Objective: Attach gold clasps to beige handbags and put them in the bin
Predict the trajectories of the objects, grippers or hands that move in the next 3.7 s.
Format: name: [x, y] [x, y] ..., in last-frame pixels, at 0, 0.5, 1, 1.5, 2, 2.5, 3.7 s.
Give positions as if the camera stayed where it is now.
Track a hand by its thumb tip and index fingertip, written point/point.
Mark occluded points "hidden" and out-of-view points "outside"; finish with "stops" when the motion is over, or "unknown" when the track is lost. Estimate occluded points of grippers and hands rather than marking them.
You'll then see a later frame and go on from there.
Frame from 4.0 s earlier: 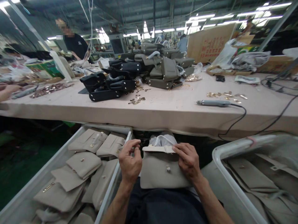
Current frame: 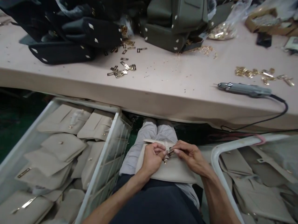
beige handbag: [169, 167] [168, 168] [166, 170] [167, 169] [171, 175] [170, 172] [167, 169]
left hand: [169, 152]/[165, 150] [167, 154]/[166, 150] [167, 154]/[164, 149] [169, 152]/[171, 152] [173, 151]/[178, 145] [175, 150]/[177, 151] [173, 151]/[174, 151]
right hand: [175, 151]/[170, 151] [168, 149]/[167, 150] [170, 152]/[166, 153] [173, 153]/[169, 156] [181, 148]/[181, 156] [175, 146]/[173, 148] [172, 143]/[171, 147]

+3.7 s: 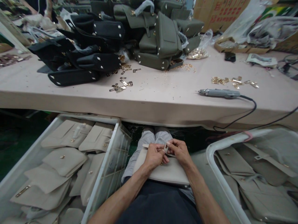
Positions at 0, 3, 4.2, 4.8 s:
beige handbag: [165, 168] [135, 155] [158, 164] [156, 167]
gold clasp plate: [166, 148] [154, 146] [157, 144] [155, 145]
thin gold clasp backing plate: hidden [133, 84] [157, 141] [155, 144]
left hand: [169, 150]/[171, 151] [156, 144]/[154, 143] [157, 144]/[160, 144] [158, 146]/[161, 147]
right hand: [167, 143]/[167, 148] [132, 84]/[133, 83] [158, 139]/[158, 139] [156, 140]/[156, 141]

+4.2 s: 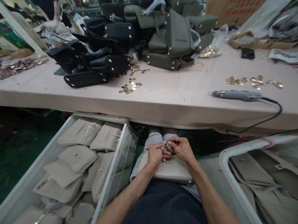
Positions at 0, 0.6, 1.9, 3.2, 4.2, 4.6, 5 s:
left hand: [167, 147]/[170, 147] [168, 150]/[170, 150] [166, 150]/[168, 151] [167, 151]/[172, 150] [171, 150]/[170, 152] [171, 150]/[172, 152] [170, 154]/[175, 154]
right hand: [168, 142]/[167, 142] [166, 143]/[165, 144] [165, 146]/[162, 143] [170, 146]/[166, 144] [172, 149]/[167, 145] stops

